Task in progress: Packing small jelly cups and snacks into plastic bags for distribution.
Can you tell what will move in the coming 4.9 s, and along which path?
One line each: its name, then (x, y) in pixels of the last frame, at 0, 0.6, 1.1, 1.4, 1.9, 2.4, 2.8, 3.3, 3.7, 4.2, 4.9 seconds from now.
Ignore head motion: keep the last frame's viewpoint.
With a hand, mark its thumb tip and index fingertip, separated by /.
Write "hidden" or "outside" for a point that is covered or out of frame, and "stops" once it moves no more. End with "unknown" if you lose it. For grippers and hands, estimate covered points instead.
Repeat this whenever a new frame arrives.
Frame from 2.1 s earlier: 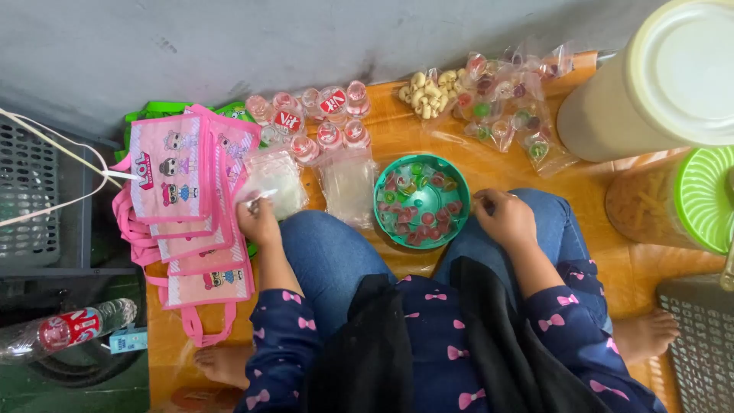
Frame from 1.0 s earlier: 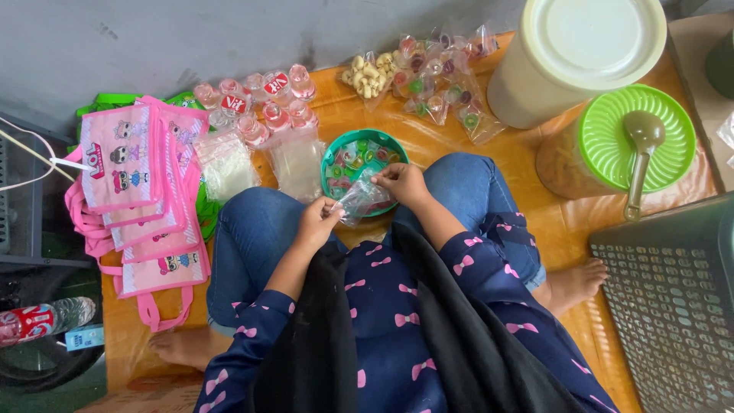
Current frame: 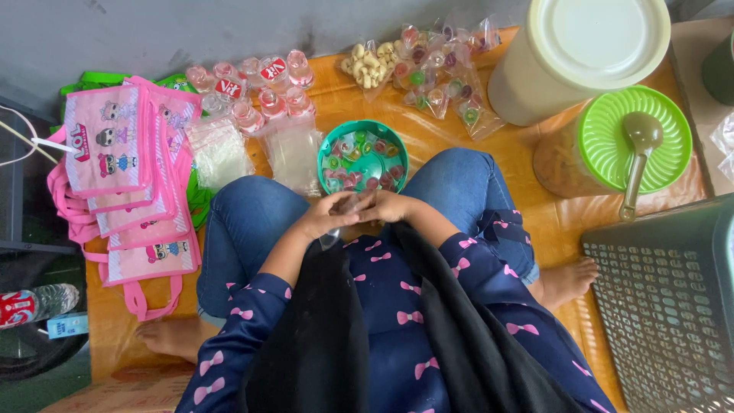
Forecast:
small clear zip bag: (344, 216) (304, 183) (310, 185) (318, 177) (328, 179) (320, 183) stops
left hand: (360, 222)/(354, 193) (286, 167)/(290, 161) (312, 176)/(304, 162) (336, 185)/(318, 162) (345, 193)/(330, 169) (333, 188)/(318, 169) (337, 191)/(322, 168) stops
right hand: (355, 221)/(350, 216) (392, 161)/(395, 144) (378, 156)/(363, 139) (377, 157)/(372, 149) (336, 155)/(327, 157) (359, 188)/(354, 182) (317, 175)/(315, 163) (371, 176)/(367, 170) (359, 177)/(360, 177) (380, 153)/(371, 139) (327, 168)/(330, 145)

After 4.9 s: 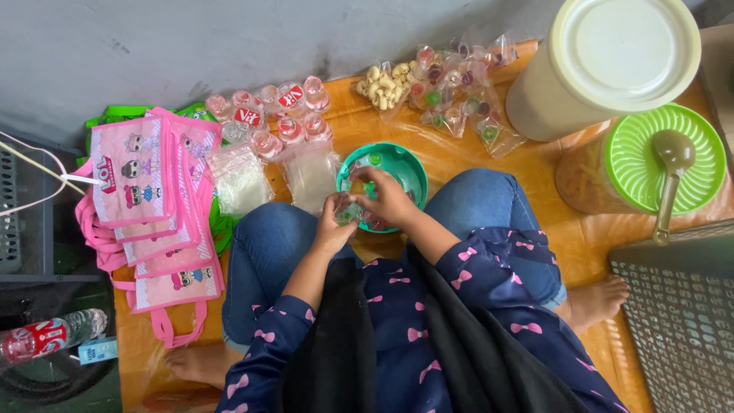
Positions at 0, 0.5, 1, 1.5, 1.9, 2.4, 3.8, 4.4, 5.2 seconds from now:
small clear zip bag: (347, 210) (355, 217) (363, 218) (360, 219) (363, 216) (365, 216) (363, 223) (363, 222) (358, 217)
left hand: (356, 219)/(347, 195) (360, 239)/(357, 199) (377, 243)/(365, 214) (359, 218)/(356, 216) (353, 211)/(350, 208) (354, 213)/(352, 208) (355, 216)/(357, 214) (363, 220)/(364, 219) (343, 208)/(344, 207)
right hand: (351, 196)/(354, 173) (354, 240)/(353, 225) (377, 214)/(373, 213) (369, 222)/(369, 215) (377, 212)/(379, 208) (372, 214)/(374, 209) (368, 219)/(369, 214) (364, 222)/(367, 220) (369, 221)/(375, 219)

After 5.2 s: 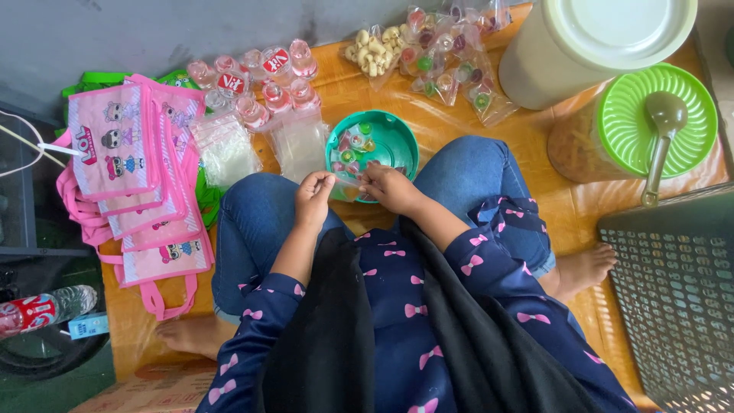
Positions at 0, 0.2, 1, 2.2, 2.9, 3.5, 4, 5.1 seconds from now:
small clear zip bag: (349, 187) (352, 190) (418, 49) stops
small clear zip bag: hidden hidden hidden (232, 151) (353, 175) (352, 186) (356, 187) (362, 212)
left hand: (332, 176)/(333, 175) (334, 176)/(334, 176) (338, 177)/(339, 171) (250, 166)/(248, 167) (344, 203)/(333, 177) (345, 193)/(343, 185) (349, 196)/(343, 188) (350, 204)/(367, 201)
right hand: (359, 189)/(365, 186) (361, 189)/(371, 198) (408, 156)/(407, 149) (409, 154)/(408, 152) (359, 173)/(363, 166) (366, 170)/(367, 176) (369, 169)/(372, 161) (373, 198)/(369, 201)

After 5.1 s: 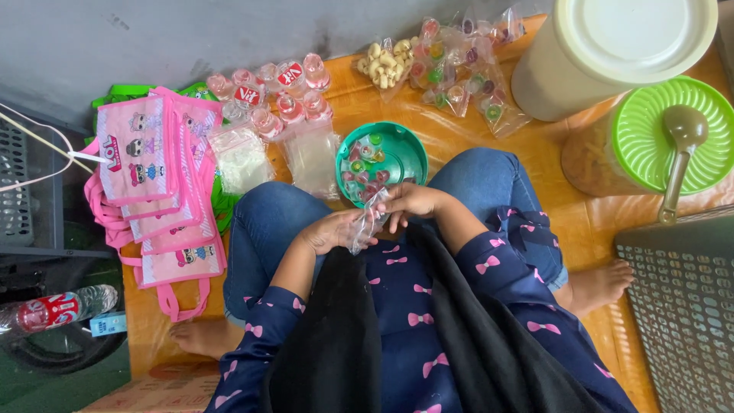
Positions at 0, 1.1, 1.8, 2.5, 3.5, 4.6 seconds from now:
small clear zip bag: (367, 223) (321, 186) (339, 185) (329, 187) (331, 183) (337, 189)
left hand: (355, 214)/(373, 212) (332, 176)/(322, 164) (359, 192)/(342, 172) (313, 168)/(322, 161) (345, 182)/(337, 168) (354, 190)/(342, 171)
right hand: (378, 210)/(374, 212) (370, 197)/(365, 196) (355, 164)/(347, 155) (372, 170)/(366, 167) (380, 169)/(382, 156) (381, 186)/(374, 183)

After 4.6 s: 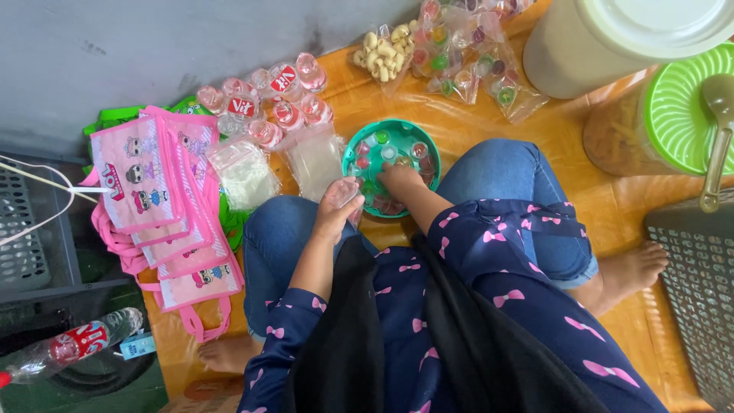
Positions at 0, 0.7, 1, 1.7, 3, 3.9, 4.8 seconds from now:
small clear zip bag: (347, 197) (349, 193) (349, 194) (354, 196) (375, 211) stops
green mini jelly cup: hidden (367, 162) (353, 189) hidden (375, 223) (368, 214) (373, 218)
left hand: (365, 198)/(350, 178) (369, 200)/(355, 179) (368, 199)/(355, 178) (370, 204)/(357, 178) (374, 208)/(374, 195) (362, 195)/(361, 192) (373, 203)/(369, 198)
right hand: (392, 184)/(384, 181) (359, 172)/(355, 148) (394, 139)/(391, 124) (351, 185)/(350, 178) (390, 204)/(388, 198) (385, 201)/(386, 194) (377, 204)/(379, 201)

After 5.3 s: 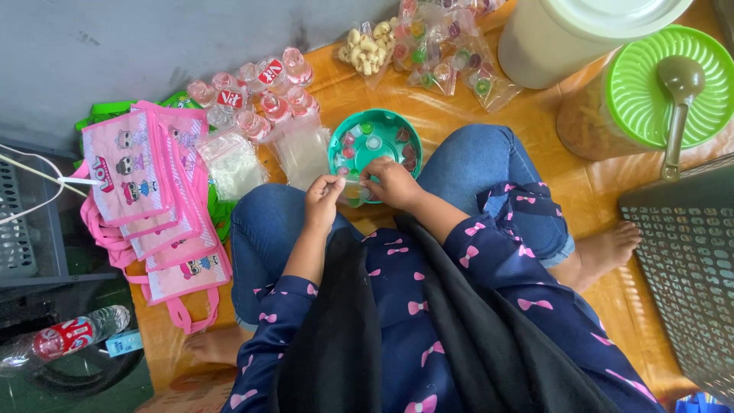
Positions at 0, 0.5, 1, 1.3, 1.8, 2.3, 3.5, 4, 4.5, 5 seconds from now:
small clear zip bag: (354, 192) (350, 185) (372, 137) (403, 17) stops
small clear zip bag: hidden hidden hidden hidden (240, 169) (244, 174) (337, 179) (367, 199) (368, 192) (370, 188)
green mini jelly cup: (354, 201) (365, 176) (376, 150) (397, 21) stops
left hand: (340, 180)/(339, 181) (337, 179)/(336, 181) (330, 172)/(319, 159) (289, 172)/(282, 164) (254, 186)/(239, 187) (247, 190)/(237, 191) (316, 184)/(317, 175) (359, 197)/(351, 202) (352, 196)/(349, 197) (352, 192)/(355, 198)
right hand: (361, 183)/(365, 181) (363, 191)/(364, 160) (387, 126)/(388, 133) (453, 94)/(459, 82) (429, 159)/(434, 156) (427, 153)/(434, 153) (386, 154)/(384, 133) (373, 183)/(373, 170) (381, 170)/(382, 174) (376, 194)/(379, 178)

